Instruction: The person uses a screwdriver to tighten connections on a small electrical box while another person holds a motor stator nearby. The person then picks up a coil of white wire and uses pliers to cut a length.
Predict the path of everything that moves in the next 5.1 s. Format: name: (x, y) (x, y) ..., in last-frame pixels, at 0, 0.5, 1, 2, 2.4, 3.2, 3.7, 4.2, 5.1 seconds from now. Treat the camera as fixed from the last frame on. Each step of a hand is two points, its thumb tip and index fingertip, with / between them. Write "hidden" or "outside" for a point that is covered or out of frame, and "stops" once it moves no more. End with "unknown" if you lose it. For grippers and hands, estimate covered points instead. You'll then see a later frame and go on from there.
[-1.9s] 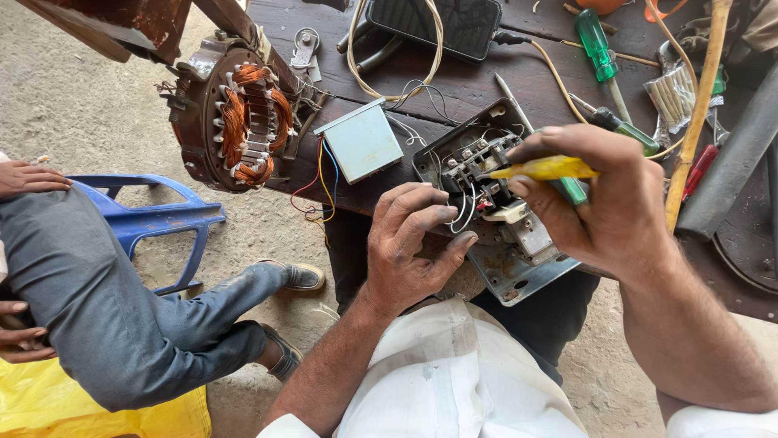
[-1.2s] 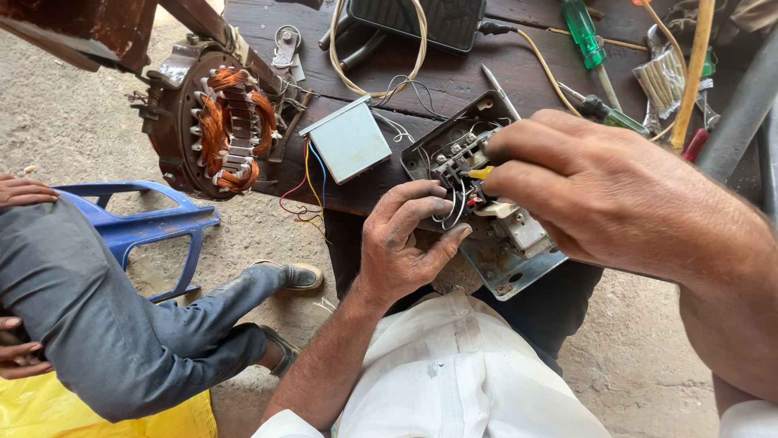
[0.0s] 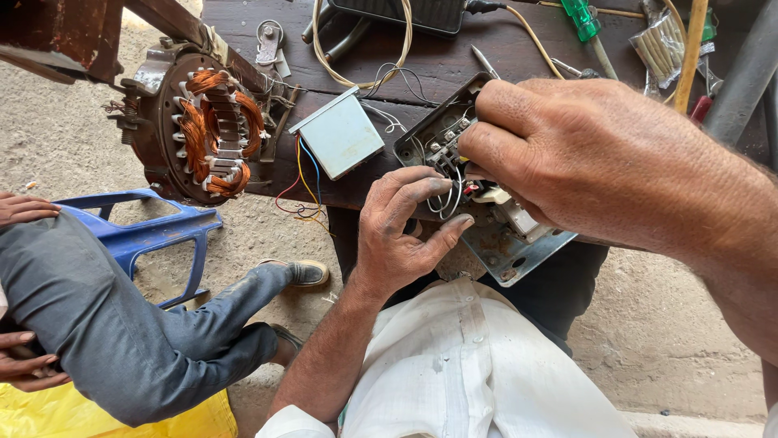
yellow tester screwdriver: (466, 159) (472, 154) hidden hidden (497, 136) hidden hidden hidden hidden
left hand: (469, 225)/(447, 187) (468, 218)/(449, 184) (472, 218)/(452, 187) (474, 207)/(453, 179) (478, 207)/(444, 154) (478, 207)/(461, 155) (482, 203)/(430, 134) (483, 208)/(443, 154) (451, 184)/(453, 150)
right hand: (516, 168)/(484, 135) (514, 170)/(493, 135) (489, 172)/(491, 146) (504, 150)/(483, 136) (531, 160)/(498, 133) (536, 140)/(528, 138) (519, 147)/(497, 119) (501, 152)/(483, 139) (510, 157)/(505, 129)

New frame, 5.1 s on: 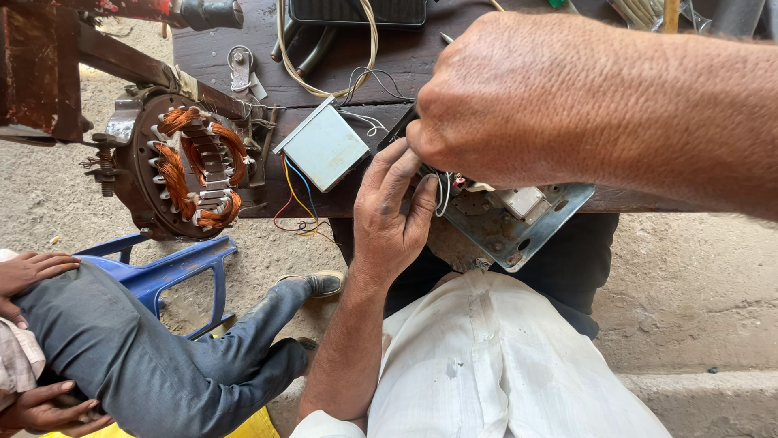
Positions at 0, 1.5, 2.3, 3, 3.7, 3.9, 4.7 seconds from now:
left hand: (435, 179)/(430, 145) (436, 167)/(438, 139) (431, 191)/(417, 166) (433, 213)/(430, 201) (439, 199)/(435, 192) (439, 199)/(438, 172) (448, 202)/(438, 175)
right hand: (485, 142)/(476, 116) (493, 140)/(479, 113) (508, 157)/(506, 120) (479, 167)/(480, 151) (473, 174)/(471, 156) (475, 175)/(476, 158) (468, 167)/(456, 144)

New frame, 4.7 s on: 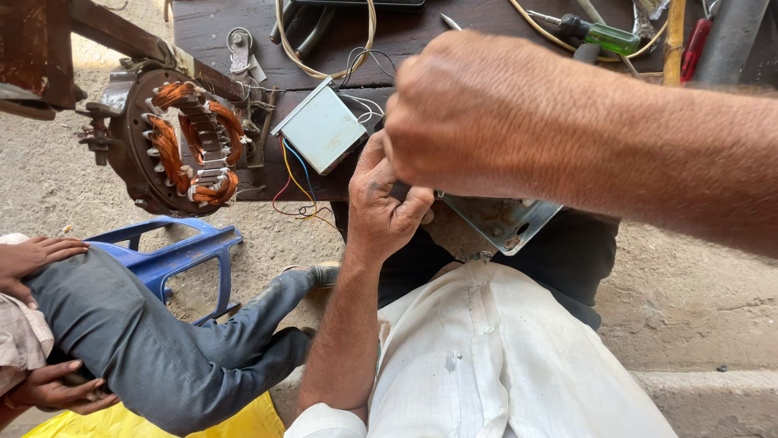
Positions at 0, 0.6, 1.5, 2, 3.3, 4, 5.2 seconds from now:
yellow tester screwdriver: hidden hidden hidden (591, 73) (592, 110) (588, 73) (526, 48)
thin white wire: hidden hidden (426, 176) (413, 167) (398, 134) (367, 166) (367, 166)
left hand: (440, 184)/(431, 157) (440, 190)/(437, 163) (425, 193)/(425, 187) (410, 176)/(404, 168) (370, 139)/(327, 93) (422, 120)/(408, 74) (490, 139)/(459, 85)
right hand: (457, 146)/(445, 123) (449, 166)/(452, 149) (474, 133)/(448, 118) (589, 79)/(583, 52) (585, 119)/(600, 112) (586, 86)/(606, 58) (501, 61)/(517, 33)

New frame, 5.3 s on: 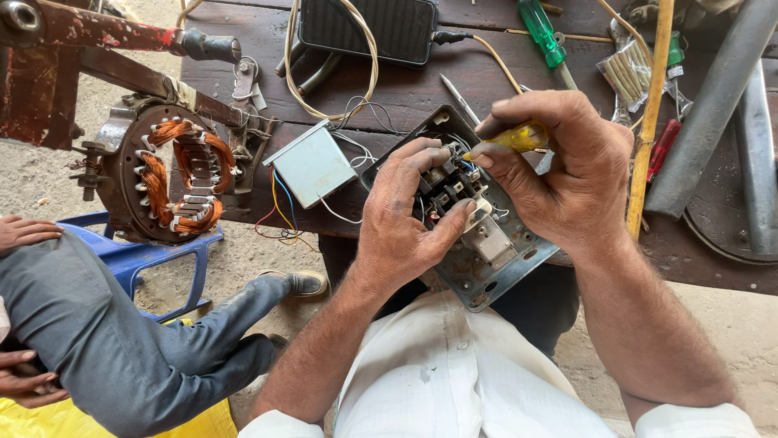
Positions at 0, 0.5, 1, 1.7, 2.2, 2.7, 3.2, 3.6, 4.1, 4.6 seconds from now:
yellow tester screwdriver: (508, 142) (500, 139) (488, 156) (467, 157) (464, 158) (460, 160) (461, 162) (461, 163) (462, 165) hidden
left hand: (469, 209)/(445, 153) (457, 171)/(452, 156) (444, 169)/(444, 164) (440, 168)/(440, 162) (440, 169)/(440, 164) (440, 173)/(442, 166) (444, 176)/(447, 165) (442, 180)/(444, 166) (421, 181)/(429, 174) (408, 169)/(409, 157)
right hand: (476, 154)/(497, 115) (468, 148)/(487, 105) (472, 173)/(473, 144) (476, 155)/(465, 138) (494, 133)/(466, 168) (518, 101)/(490, 114) (496, 116)/(485, 114) (482, 144)/(443, 125) (477, 171)/(463, 142) (501, 150)/(473, 126)

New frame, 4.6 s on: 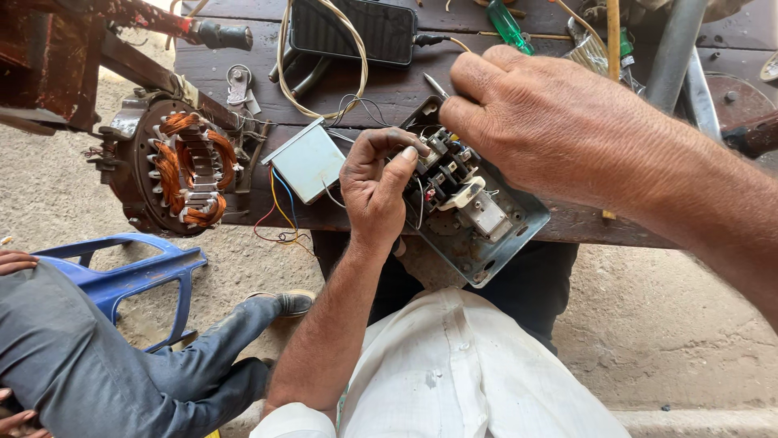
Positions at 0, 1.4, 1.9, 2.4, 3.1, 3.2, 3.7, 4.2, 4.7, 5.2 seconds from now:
yellow tester screwdriver: hidden (581, 138) (549, 129) (529, 136) (530, 140) (527, 142) (528, 148) (543, 145) (535, 157) (504, 177)
open metal electrical box with contactor: (453, 190) (467, 191) (465, 185) (468, 183) (456, 192) (457, 194) (457, 189) stops
left hand: (407, 154)/(407, 142) (460, 113)/(462, 101) (454, 127)/(457, 95) (443, 156)/(442, 67) (441, 127)/(453, 99) (443, 133)/(468, 106) (436, 123)/(447, 120) (442, 134)/(447, 127) (450, 151)/(452, 142) (447, 134)/(446, 127)
right hand: (493, 125)/(467, 105) (589, 145)/(598, 121) (542, 135)/(556, 122) (553, 122)/(550, 123) (559, 139)/(562, 136) (557, 142)/(559, 136) (543, 147)/(554, 146) (537, 154)/(587, 130) (536, 169)/(567, 148) (511, 197)/(525, 196)

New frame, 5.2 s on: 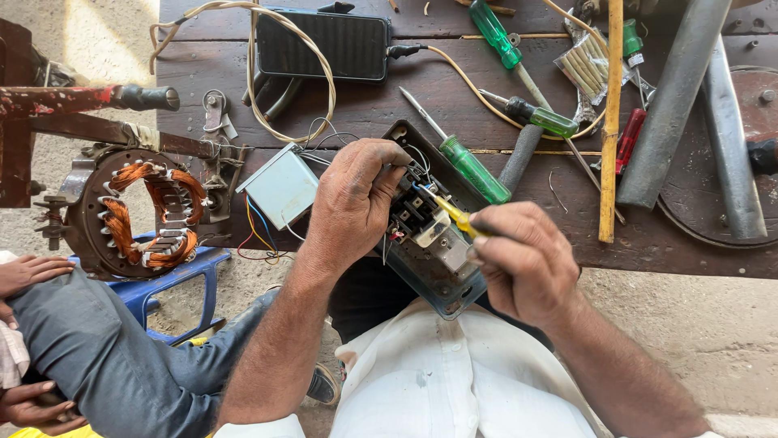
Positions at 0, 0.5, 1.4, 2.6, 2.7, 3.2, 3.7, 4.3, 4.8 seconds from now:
yellow tester screwdriver: (461, 219) (445, 219) (507, 186) (497, 208) (498, 208) (577, 201) (538, 176) (478, 224) (498, 223)
thin white wire: (295, 234) (295, 234) (295, 234) (295, 234) (295, 234) (295, 234) (295, 234) (295, 234) (286, 254)
left hand: (406, 168)/(404, 161) (406, 162)/(404, 154) (406, 159)/(407, 143) (407, 137)/(410, 113) (403, 139)/(407, 117) (297, 263)/(285, 256) (391, 274)/(365, 251) (337, 260)/(330, 265) (321, 245)/(313, 238)
right hand: (469, 240)/(482, 240) (454, 258)/(454, 260) (499, 193)/(536, 169) (492, 213)/(516, 196) (492, 213)/(515, 196) (579, 198)/(606, 179) (536, 183)/(558, 178) (476, 237)/(513, 218) (498, 234)/(539, 221)

